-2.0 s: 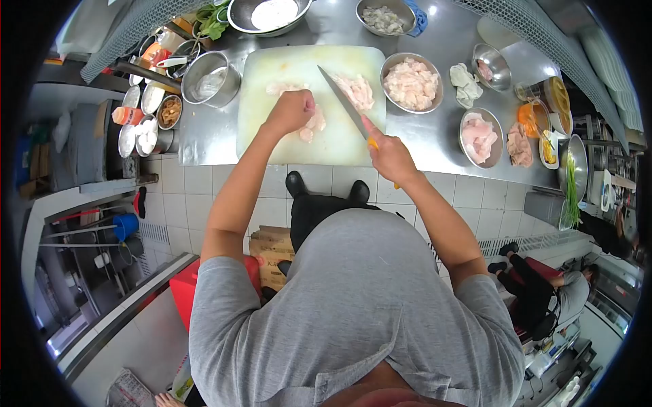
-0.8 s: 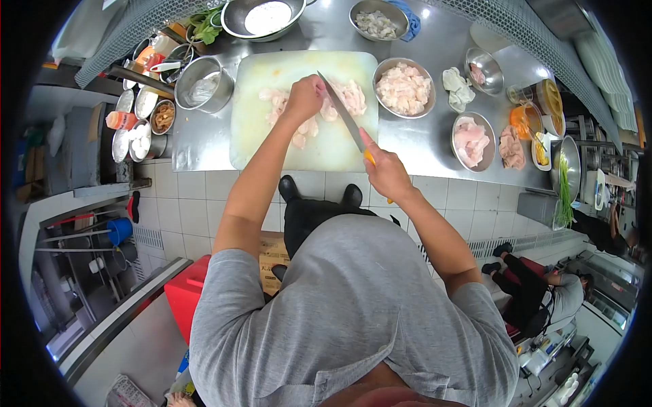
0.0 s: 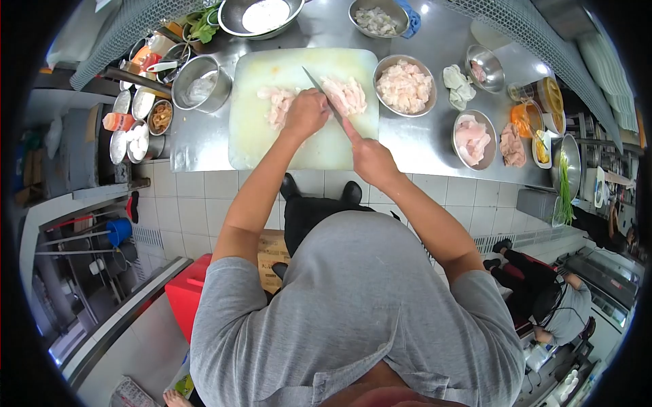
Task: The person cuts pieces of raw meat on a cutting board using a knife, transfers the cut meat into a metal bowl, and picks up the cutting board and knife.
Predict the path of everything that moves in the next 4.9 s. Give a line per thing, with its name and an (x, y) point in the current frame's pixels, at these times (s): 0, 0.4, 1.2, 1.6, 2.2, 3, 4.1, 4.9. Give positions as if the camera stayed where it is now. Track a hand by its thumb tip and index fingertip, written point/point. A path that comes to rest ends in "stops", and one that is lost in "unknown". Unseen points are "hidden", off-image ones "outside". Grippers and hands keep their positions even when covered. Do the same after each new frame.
yellow-handled knife: (337, 114) (343, 121) (335, 126) (345, 119) (342, 128) (334, 132) (343, 121) (336, 120)
left hand: (324, 113)/(322, 107) (321, 115)/(318, 109) (303, 121)/(307, 110) (314, 110)/(314, 101) (312, 109)/(314, 103) (259, 96)/(256, 87) (319, 115)/(315, 109) (321, 115)/(318, 108)
right hand: (359, 152)/(350, 122) (366, 156)/(356, 124) (358, 160)/(348, 129) (365, 153)/(358, 121) (366, 162)/(356, 130) (360, 167)/(350, 136) (365, 156)/(356, 123) (360, 157)/(348, 126)

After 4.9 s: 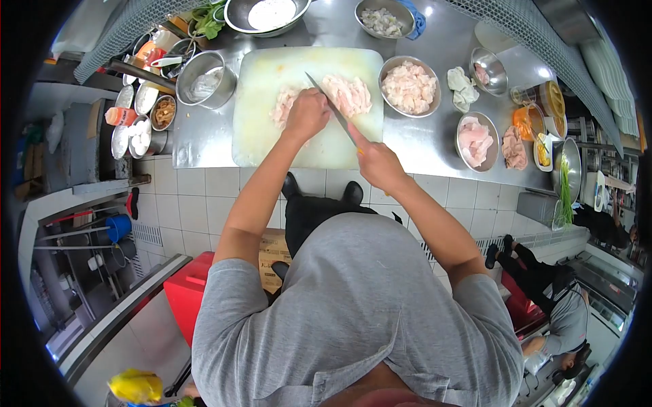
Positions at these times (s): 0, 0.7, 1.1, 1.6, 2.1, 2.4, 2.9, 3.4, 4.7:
yellow-handled knife: (341, 119) (346, 128) (331, 108) (343, 128) (345, 126) (345, 126) (346, 128) (344, 128) (340, 130)
raw meat pieces: (287, 106) (287, 106) (284, 105) (290, 110) (291, 110) (298, 108) (305, 111) (289, 109) (295, 114)
left hand: (326, 114)/(323, 107) (323, 113)/(319, 109) (321, 111)/(320, 104) (287, 94)/(287, 88) (308, 86)/(304, 83) (302, 87)/(299, 79) (310, 108)/(309, 104) (234, 75)/(233, 71) (312, 110)/(308, 107)
right hand: (365, 156)/(353, 125) (369, 161)/(359, 130) (351, 137)/(341, 106) (365, 162)/(357, 131) (366, 159)/(359, 128) (367, 160)/(359, 128) (367, 162)/(360, 130) (365, 164)/(357, 131) (363, 163)/(351, 133)

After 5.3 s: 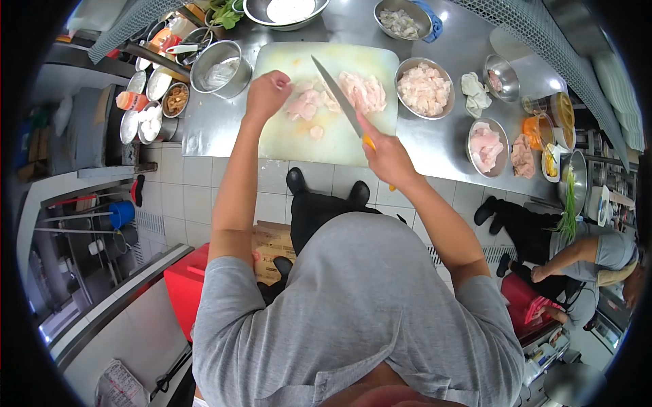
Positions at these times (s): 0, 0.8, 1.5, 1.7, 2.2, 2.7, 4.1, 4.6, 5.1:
yellow-handled knife: (348, 110) (361, 121) (365, 120) (364, 120) (350, 110) (356, 121) (362, 124) (350, 117) (345, 112)
raw meat pieces: (307, 103) (305, 104) (309, 106) (295, 106) (295, 107) (308, 108) (327, 98) stops
left hand: (291, 87)/(287, 83) (307, 92)/(304, 86) (329, 95)/(328, 91) (333, 97)/(330, 97) (333, 97)/(331, 97) (311, 101)/(307, 93) (322, 96)/(322, 90) (324, 100)/(324, 95) (322, 101)/(321, 98)
right hand: (368, 148)/(362, 114) (378, 156)/(373, 123) (382, 160)/(379, 125) (385, 160)/(378, 124) (371, 143)/(361, 113) (375, 157)/(369, 126) (378, 162)/(375, 128) (373, 155)/(362, 122) (368, 148)/(358, 115)

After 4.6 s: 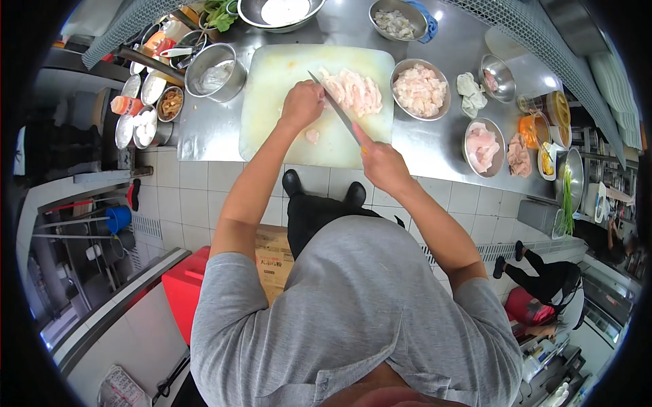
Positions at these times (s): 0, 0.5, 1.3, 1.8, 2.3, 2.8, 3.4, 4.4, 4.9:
yellow-handled knife: (345, 120) (341, 114) (339, 122) (350, 123) (345, 123) (337, 119) (334, 124) (339, 123) (322, 110)
raw meat pieces: (319, 103) (321, 104) (300, 111) (309, 108) (314, 109) (309, 112) (303, 116) (313, 112) (314, 112)
left hand: (320, 103)/(320, 98) (317, 104)/(316, 100) (289, 111)/(289, 103) (310, 93)/(310, 87) (314, 103)/(312, 101) (311, 105)/(309, 102) (295, 118)/(289, 112) (303, 111)/(303, 105) (307, 111)/(307, 111)
right hand: (369, 158)/(358, 125) (365, 151)/(354, 118) (362, 154)/(353, 124) (370, 153)/(362, 123) (375, 162)/(360, 130) (364, 152)/(350, 123) (362, 157)/(349, 128) (366, 159)/(353, 127) (350, 145)/(335, 118)

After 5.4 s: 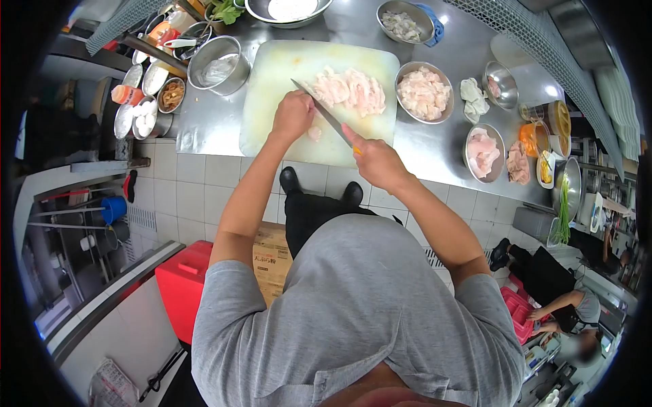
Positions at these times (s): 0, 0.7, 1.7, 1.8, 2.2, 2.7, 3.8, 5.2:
yellow-handled knife: (333, 122) (342, 125) (389, 106) (388, 108) (365, 101) (367, 150) (367, 138) (344, 95)
pile of raw meat strips: (350, 91) (350, 91) (350, 91) (350, 91) (333, 94) (339, 106) (316, 113) (307, 116)
left hand: (310, 110)/(309, 109) (306, 120)/(305, 116) (292, 106)/(295, 96) (296, 106)/(300, 96) (312, 95)/(328, 74) (311, 108)/(345, 94) (333, 92)/(329, 88) (336, 111)/(335, 106)
right hand: (360, 156)/(346, 127) (368, 161)/(356, 130) (399, 151)/(400, 118) (397, 149)/(397, 117) (371, 142)/(373, 109) (353, 191)/(371, 164) (368, 176)/(376, 144) (344, 138)/(350, 107)

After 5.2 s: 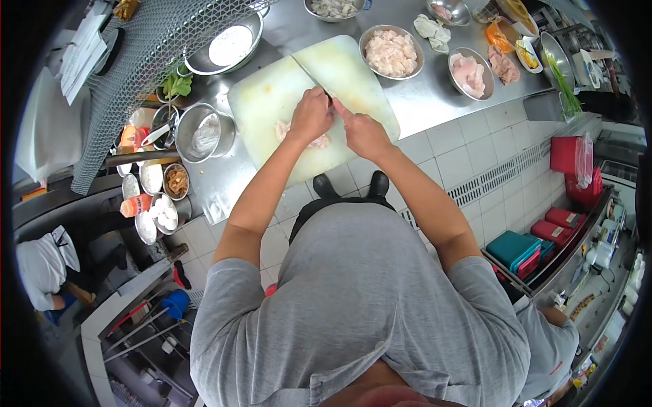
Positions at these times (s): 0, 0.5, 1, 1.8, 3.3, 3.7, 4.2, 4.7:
yellow-handled knife: (327, 95) (346, 118) (326, 99) (346, 129) (337, 126) (323, 113) (328, 118) (335, 129)
left hand: (329, 112)/(326, 108) (326, 113)/(321, 109) (323, 113)/(321, 109) (316, 114)/(315, 111) (318, 128)/(312, 120) stops
right hand: (350, 130)/(338, 102) (373, 155)/(361, 123) (348, 135)/(336, 105) (372, 162)/(357, 130) (364, 160)/(350, 129) (346, 146)/(334, 117) (353, 148)/(340, 120) (361, 165)/(348, 133)

